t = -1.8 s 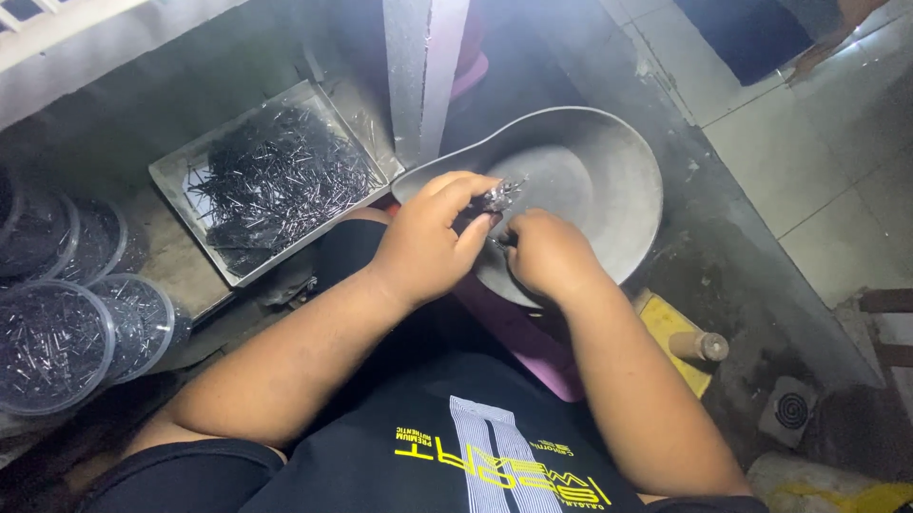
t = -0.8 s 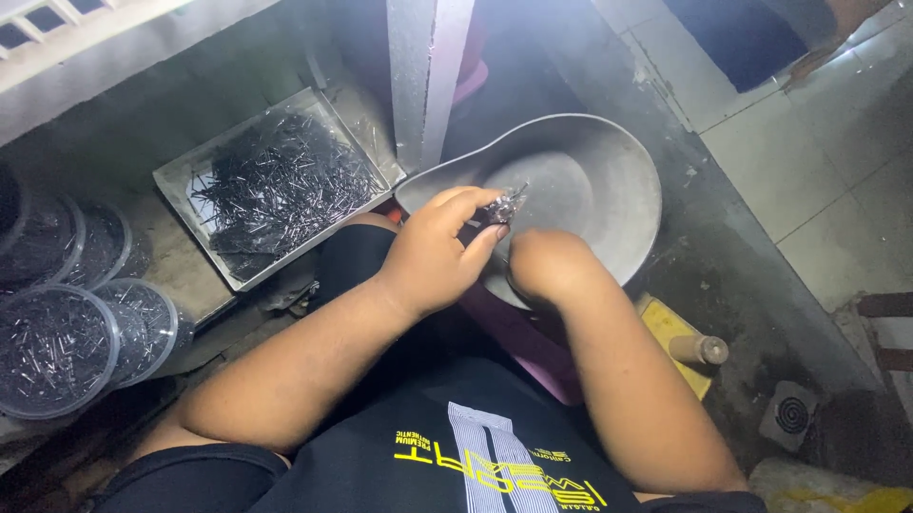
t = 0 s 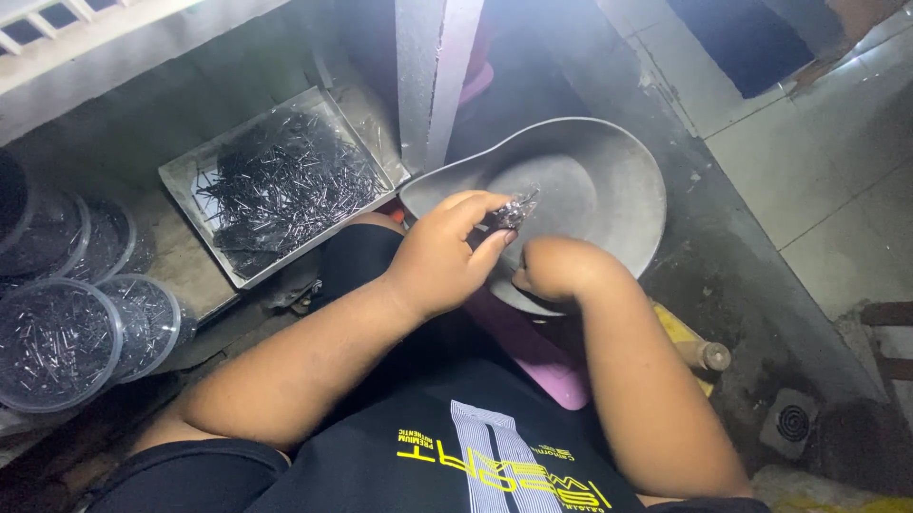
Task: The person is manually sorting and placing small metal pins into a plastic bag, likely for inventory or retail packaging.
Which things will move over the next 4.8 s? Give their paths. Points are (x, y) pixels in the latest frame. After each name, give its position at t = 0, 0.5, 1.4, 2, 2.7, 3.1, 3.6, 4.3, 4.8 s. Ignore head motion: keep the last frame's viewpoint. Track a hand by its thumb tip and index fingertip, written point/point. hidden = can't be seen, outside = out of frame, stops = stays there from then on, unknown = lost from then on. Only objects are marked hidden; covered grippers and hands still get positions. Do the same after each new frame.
bunch of metal pins: (511, 214) (511, 215) (536, 230) (514, 213) (516, 217) (531, 230) (542, 247) (504, 237) (500, 239)
left hand: (506, 230)/(509, 199) (507, 231)/(513, 201) (533, 249)/(539, 218) (508, 232)/(518, 202) (509, 236)/(517, 207) (524, 250)/(537, 219) (533, 267)/(549, 240) (500, 256)/(508, 224) (493, 257)/(500, 223)
right hand: (524, 282)/(538, 282) (521, 276)/(534, 280) (580, 205)/(573, 214) (551, 261)/(562, 265) (542, 259)/(553, 258) (589, 239)/(586, 224) (590, 237)/(610, 252) (517, 254)/(528, 250) (523, 253)/(528, 257)

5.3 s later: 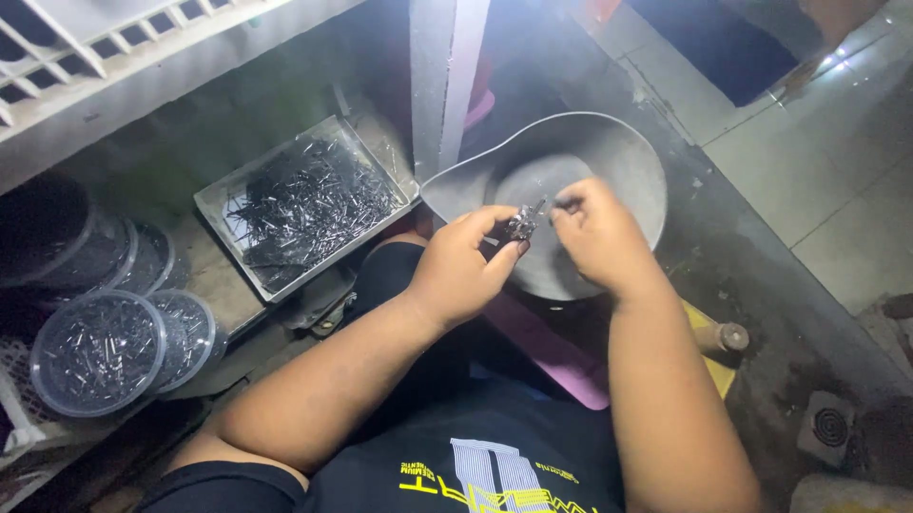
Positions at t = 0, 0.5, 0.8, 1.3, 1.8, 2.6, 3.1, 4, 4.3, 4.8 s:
bunch of metal pins: (521, 224) (559, 253) (541, 272) (420, 302) (328, 299) (275, 249) (278, 251) hidden hidden hidden
left hand: (520, 243)/(520, 213) (553, 276)/(562, 244) (534, 288)/(545, 254) (434, 309)/(435, 274) (335, 307)/(340, 276) (271, 255)/(255, 237) (263, 257)/(257, 239) (318, 231)/(322, 202) (327, 251)/(322, 217) (329, 235)/(327, 219)
right hand: (553, 218)/(559, 204) (591, 236)/(590, 224) (561, 281)/(555, 256) (424, 304)/(402, 295) (324, 299)/(314, 278) (271, 230)/(276, 230) (292, 245)/(292, 242) (331, 244)/(335, 205) (341, 248)/(338, 215) (341, 229)/(332, 210)

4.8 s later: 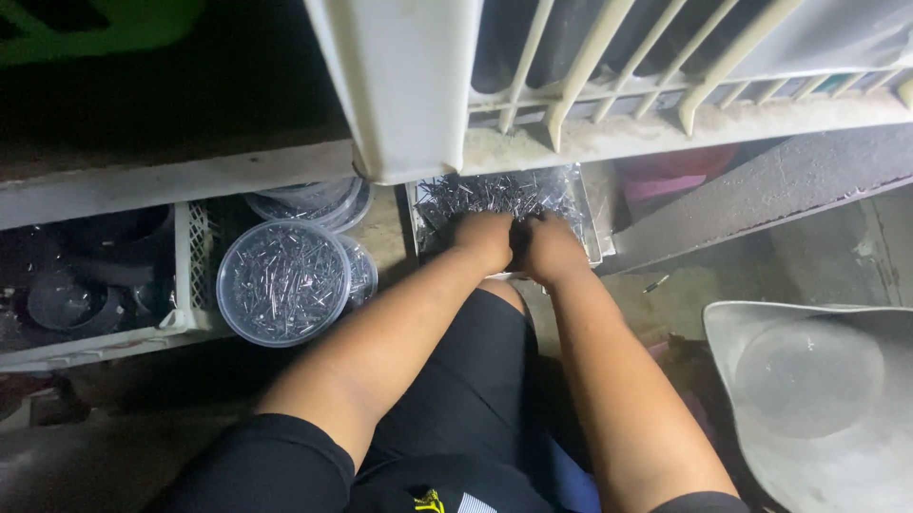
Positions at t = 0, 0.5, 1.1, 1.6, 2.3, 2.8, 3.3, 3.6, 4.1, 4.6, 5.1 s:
handful of metal pins: hidden hidden (493, 211) (493, 214) (493, 202) (487, 205) (484, 200) (489, 199) (569, 218) (821, 350) (803, 404)
left hand: (499, 248)/(502, 230) (496, 245)/(500, 230) (503, 223)/(502, 208) (499, 203)/(484, 194) (504, 181)/(487, 182) (482, 191)/(484, 189) (472, 184)/(476, 188) (479, 180)/(483, 186) (581, 194)/(588, 203) (847, 322)/(843, 318) (861, 371)/(823, 372)
right hand: (525, 256)/(521, 230) (530, 238)/(530, 228) (535, 216)/(544, 211) (534, 209)/(533, 200) (544, 185)/(547, 176) (544, 199)/(547, 197) (533, 218)/(536, 212) (526, 206)/(523, 215) (642, 207)/(599, 192) outside outside/(860, 402)

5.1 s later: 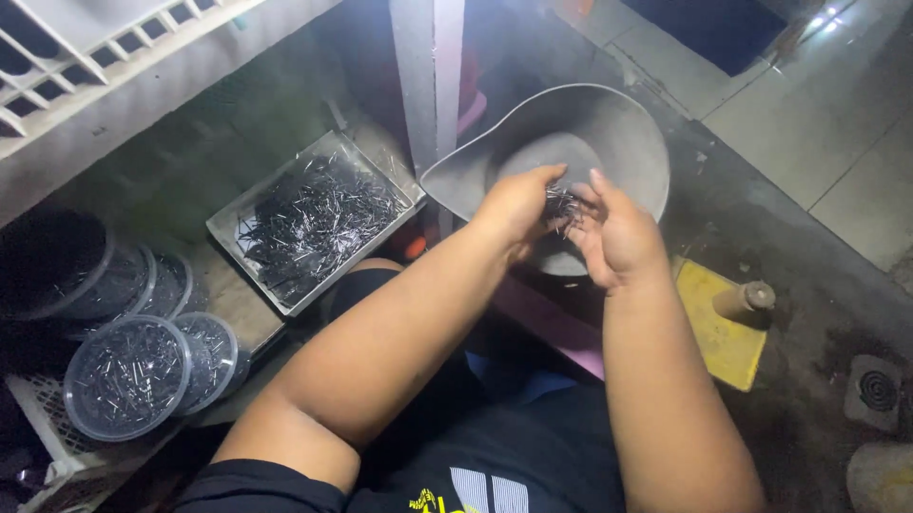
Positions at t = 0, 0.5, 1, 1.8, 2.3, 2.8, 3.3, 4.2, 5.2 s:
handful of metal pins: (565, 208) (549, 233) stops
small bunch of metal pins: hidden hidden hidden hidden hidden hidden hidden (340, 203) (313, 156)
small bunch of metal pins: hidden hidden hidden hidden hidden hidden hidden (306, 227) (300, 206)
left hand: (560, 162)/(558, 179) (585, 167)/(566, 186) (432, 186)/(435, 174) (318, 248)/(311, 221) (331, 244)/(326, 227) (329, 241)/(332, 235) (329, 242)/(331, 234) (309, 226)/(303, 218) (303, 197)/(298, 197)
right hand: (594, 165)/(570, 181) (575, 175)/(570, 184) (463, 188)/(453, 173) (332, 255)/(310, 226) (348, 236)/(334, 222) (345, 229)/(347, 225) (341, 232)/(331, 225) (333, 211)/(335, 206) (304, 168)/(318, 160)

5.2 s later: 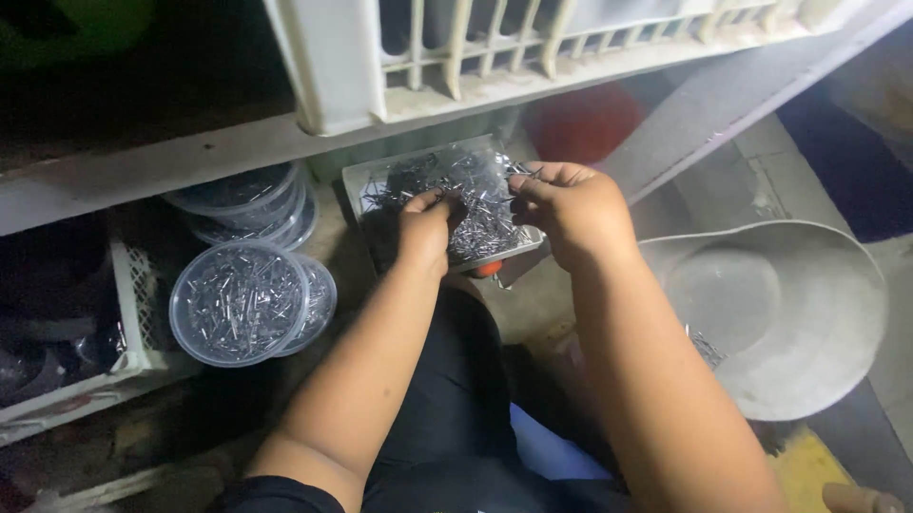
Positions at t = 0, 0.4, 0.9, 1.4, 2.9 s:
small bunch of metal pins: (519, 172) (652, 198) (731, 316) (772, 341) hidden
small bunch of metal pins: (448, 200) (504, 189) (602, 203) (751, 309) hidden
left hand: (458, 193)/(449, 189) (509, 183)/(493, 187) (606, 194)/(583, 195) (768, 320)/(764, 300) (484, 244)/(495, 229)
right hand: (509, 181)/(517, 176) (636, 208)/(648, 199) (718, 322)/(724, 311) (754, 359)/(755, 335) (498, 236)/(498, 221)

